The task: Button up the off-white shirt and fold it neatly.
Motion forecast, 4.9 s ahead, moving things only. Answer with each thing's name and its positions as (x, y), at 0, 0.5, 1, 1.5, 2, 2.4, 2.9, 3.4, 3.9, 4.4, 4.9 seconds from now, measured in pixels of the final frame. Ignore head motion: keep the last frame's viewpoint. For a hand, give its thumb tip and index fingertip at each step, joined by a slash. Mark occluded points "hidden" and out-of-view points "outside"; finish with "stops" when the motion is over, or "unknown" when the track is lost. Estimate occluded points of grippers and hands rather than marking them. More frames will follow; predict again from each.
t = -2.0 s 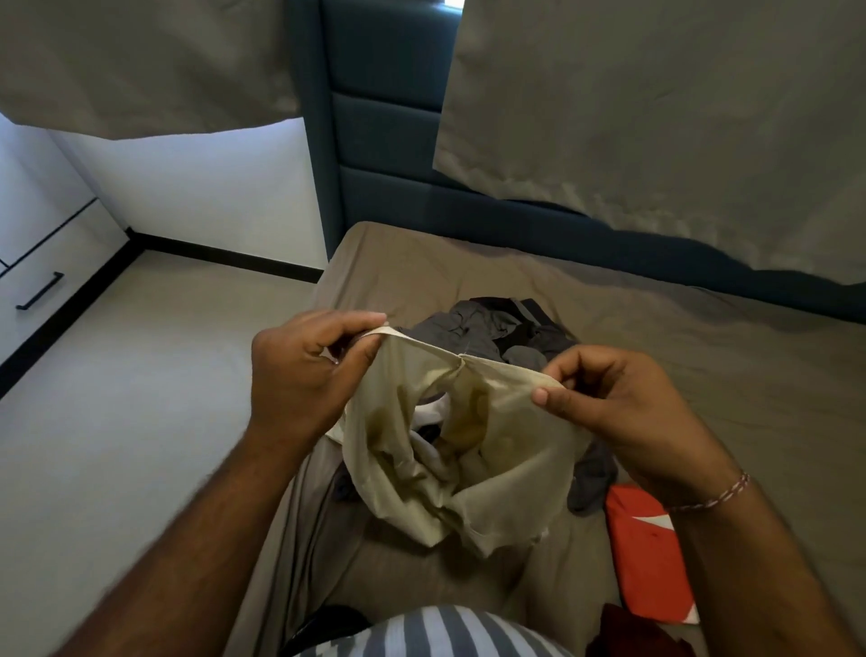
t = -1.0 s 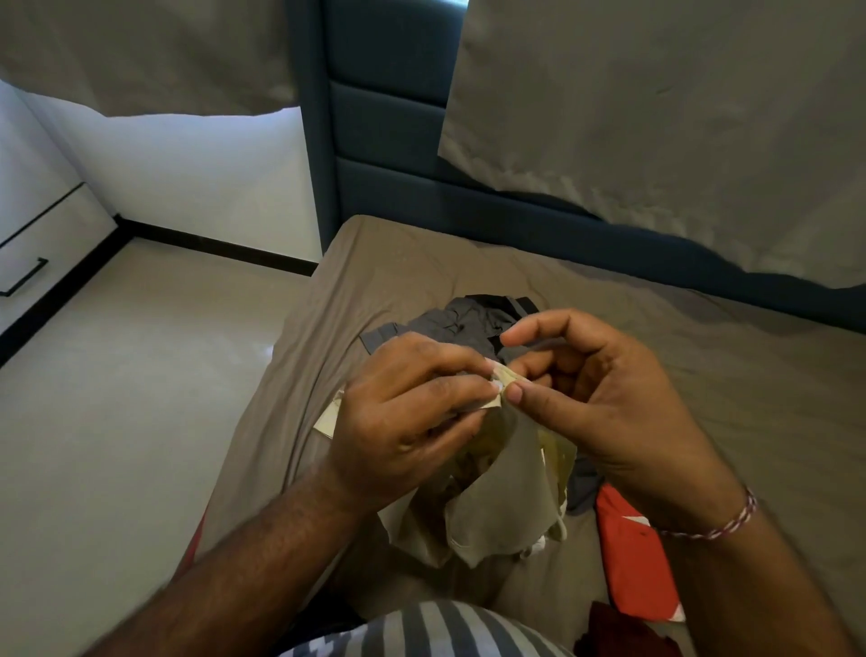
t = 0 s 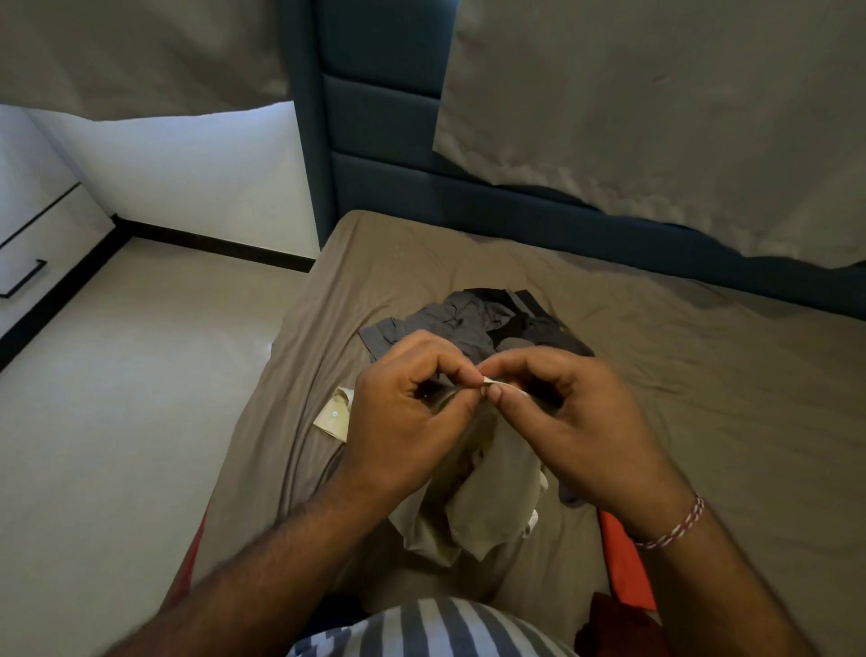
off-white button-up shirt: (476, 481) (470, 472) (451, 442) (446, 447) (452, 462) (448, 473) (440, 486) (444, 495) (428, 522) (417, 620) outside
left hand: (477, 384)/(472, 375) (415, 381)/(432, 376) (346, 316)/(342, 292) (422, 328)/(426, 304) (469, 371)/(464, 355) (473, 388)/(467, 378) (471, 397)/(463, 396) (449, 411)/(443, 413) (361, 441)/(376, 427) (307, 529)/(314, 515) outside
right hand: (495, 384)/(476, 369) (501, 408)/(517, 423) (528, 387)/(531, 377) (527, 366)/(505, 358) (499, 363)/(477, 356) (491, 380)/(478, 369) (483, 391)/(475, 386) (462, 414)/(447, 410) (483, 492)/(484, 491) (500, 622)/(498, 609) outside

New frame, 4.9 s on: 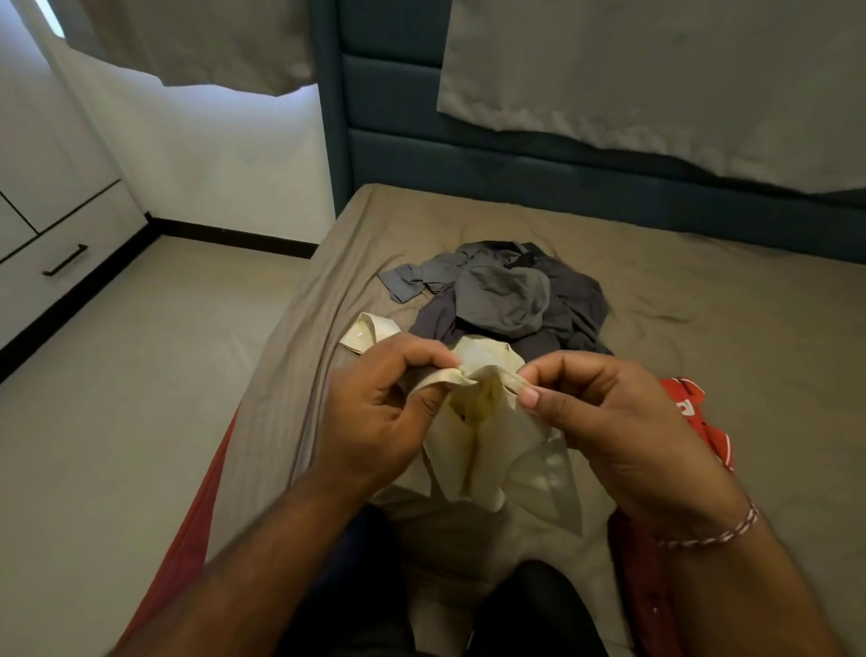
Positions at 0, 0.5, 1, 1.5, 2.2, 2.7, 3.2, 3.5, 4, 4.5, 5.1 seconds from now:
off-white button-up shirt: (480, 431) (474, 510) (474, 526) (470, 507) (464, 406) (485, 350) (502, 346) (500, 351) (502, 348) (485, 379) (446, 458)
left hand: (454, 372)/(459, 353) (483, 443)/(478, 423) (479, 466)/(470, 451) (459, 431)/(461, 414) (367, 329)/(376, 310) (449, 280)/(451, 270) (493, 289)/(491, 289) (496, 303)/(494, 301) (500, 309)/(494, 305) (494, 328)/(491, 320) (453, 379)/(450, 370)
right hand: (525, 398)/(510, 394) (508, 453)/(498, 446) (489, 468)/(494, 462) (489, 447)/(480, 440) (518, 363)/(520, 366) (517, 303)/(511, 301) (506, 292)/(513, 279) (510, 295)/(516, 279) (510, 293)/(507, 273) (502, 319)/(515, 277) (460, 385)/(456, 370)

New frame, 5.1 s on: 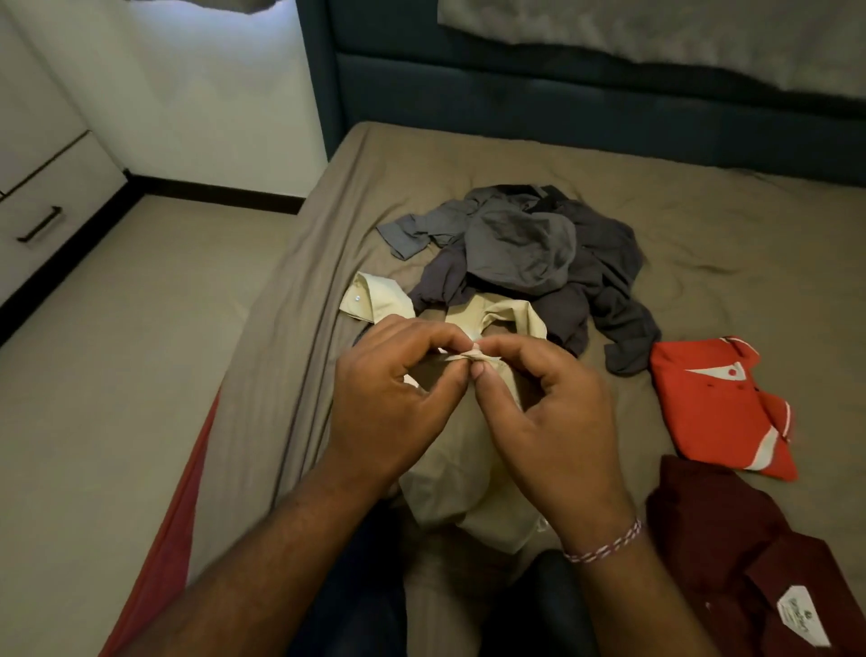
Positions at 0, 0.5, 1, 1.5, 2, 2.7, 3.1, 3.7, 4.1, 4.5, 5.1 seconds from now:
off-white button-up shirt: (460, 461) (426, 526) (407, 520) (369, 435) (406, 438) (374, 429) (368, 442) (389, 443) (402, 474) (390, 430) (402, 400)
left hand: (468, 353)/(463, 340) (410, 400)/(394, 389) (355, 398)/(343, 393) (143, 366)/(146, 350) (412, 453)/(421, 427) (284, 448)/(290, 445) (218, 441)/(221, 432) (336, 463)/(338, 468) (452, 406)/(454, 362) (400, 267)/(419, 272) (368, 301)/(385, 231)
right hand: (478, 361)/(472, 340) (467, 449)/(491, 450) (430, 492)/(451, 417) (486, 433)/(494, 410) (483, 447)/(476, 435) (506, 433)/(507, 450) (454, 493)/(485, 506) (483, 424)/(479, 422) (467, 370)/(468, 381) (487, 348)/(500, 357) (514, 227)/(513, 217)

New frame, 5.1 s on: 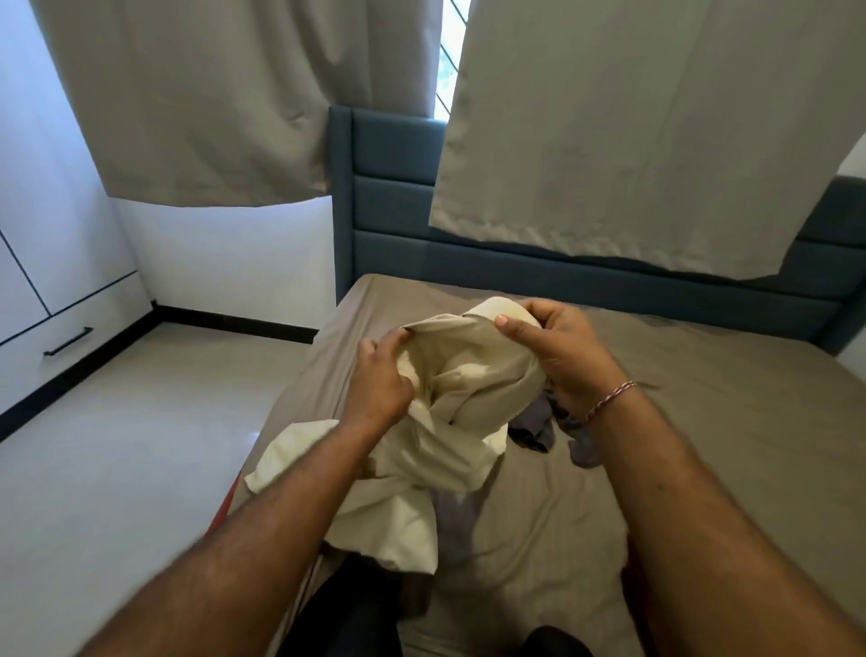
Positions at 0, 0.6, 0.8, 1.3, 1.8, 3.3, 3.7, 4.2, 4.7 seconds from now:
off-white button-up shirt: (426, 433) (399, 420) (393, 401) (342, 324) (479, 355) (471, 415) (460, 440) (454, 463) (476, 406)
left hand: (400, 376)/(414, 332) (386, 346)/(388, 316) (314, 290)/(310, 291) (226, 158)/(270, 180) (531, 312)/(533, 272) (352, 399)/(345, 403) (286, 458)/(284, 474) (274, 523)/(268, 524) (360, 350)/(368, 339)
right hand: (494, 319)/(493, 316) (550, 362)/(544, 360) (519, 318)/(526, 317) (445, 362)/(434, 368) (574, 393)/(569, 384) (588, 529)/(589, 526) (602, 545)/(603, 538) (585, 564)/(586, 562) (597, 386)/(581, 393)

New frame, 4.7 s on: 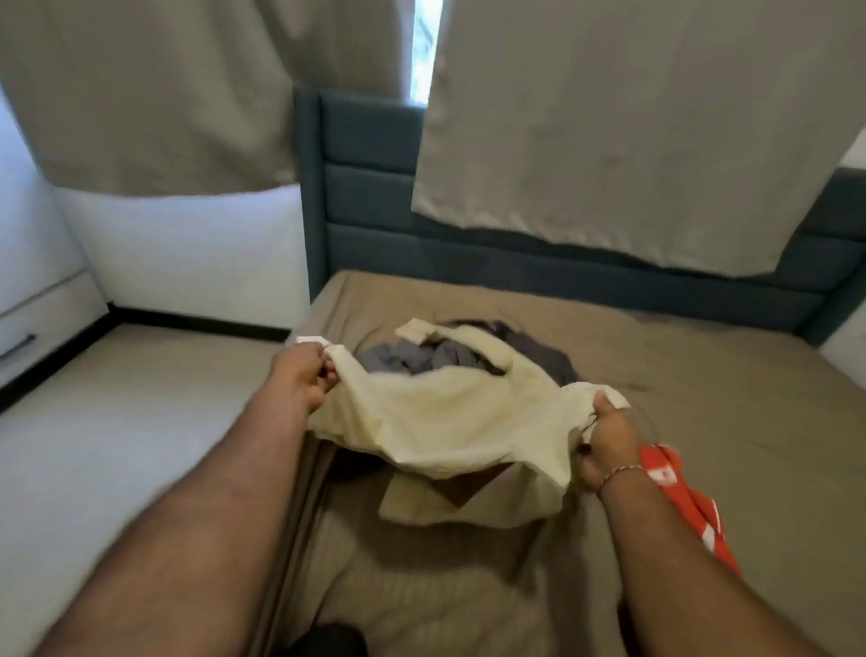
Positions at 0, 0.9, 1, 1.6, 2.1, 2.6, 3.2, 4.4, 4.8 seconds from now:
off-white button-up shirt: (460, 420) (438, 408) (436, 464) (421, 496) (430, 444) (431, 437) (444, 433) (446, 425) (437, 432)
left hand: (326, 359)/(335, 347) (221, 478)/(220, 461) (215, 557)/(216, 536) (203, 632)/(213, 624) (235, 482)/(248, 468) (435, 512)/(439, 506) (506, 481)/(512, 482) (464, 506)/(469, 481) (351, 483)/(350, 482)
right hand: (593, 394)/(575, 400) (641, 476)/(625, 482) (616, 551)/(603, 571) (596, 611)/(594, 617) (596, 466)/(575, 464) (536, 472)/(525, 473) (547, 469)/(522, 462) (568, 447)/(542, 447) (560, 444)/(545, 436)

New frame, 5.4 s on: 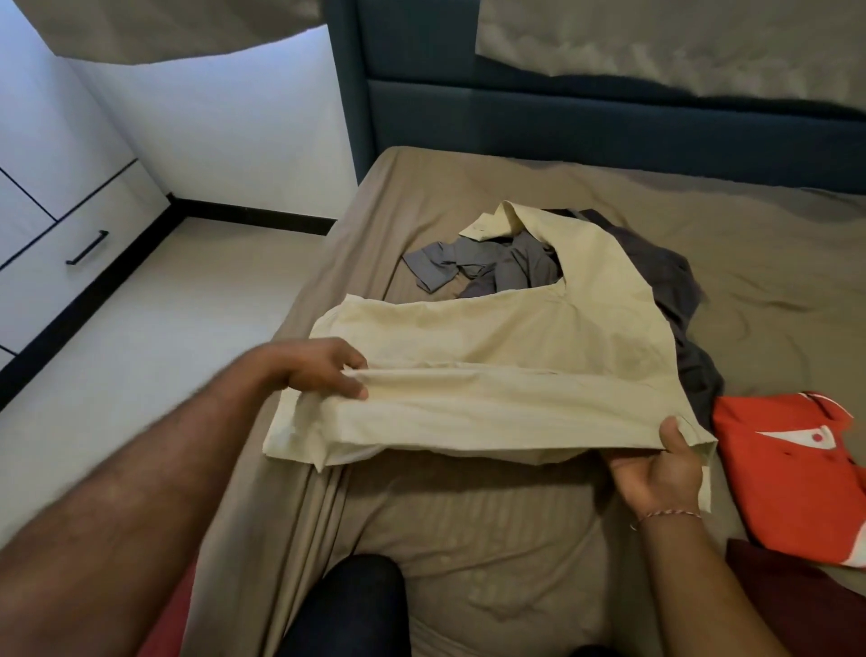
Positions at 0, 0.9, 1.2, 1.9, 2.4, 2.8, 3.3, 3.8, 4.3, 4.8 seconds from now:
off-white button-up shirt: (494, 373) (487, 382) (492, 380) (479, 472) (466, 491) (468, 471) (460, 459) (462, 469) (464, 519) (467, 518)
left hand: (365, 398)/(358, 397) (377, 463)/(387, 466) (363, 401)/(354, 405) (267, 515)/(258, 507) (378, 527)/(382, 482) (337, 509)/(330, 480) (384, 380)/(398, 366) (316, 414)/(313, 404) (266, 543)/(261, 523) (460, 585)/(477, 516)
right hand: (664, 420)/(651, 401) (649, 480)/(629, 483) (655, 450)/(653, 456) (676, 608)/(677, 600) (542, 571)/(590, 516) (552, 506)/(570, 472) (514, 390)/(506, 379) (596, 425)/(590, 426) (650, 629)/(663, 578) (647, 572)/(669, 533)

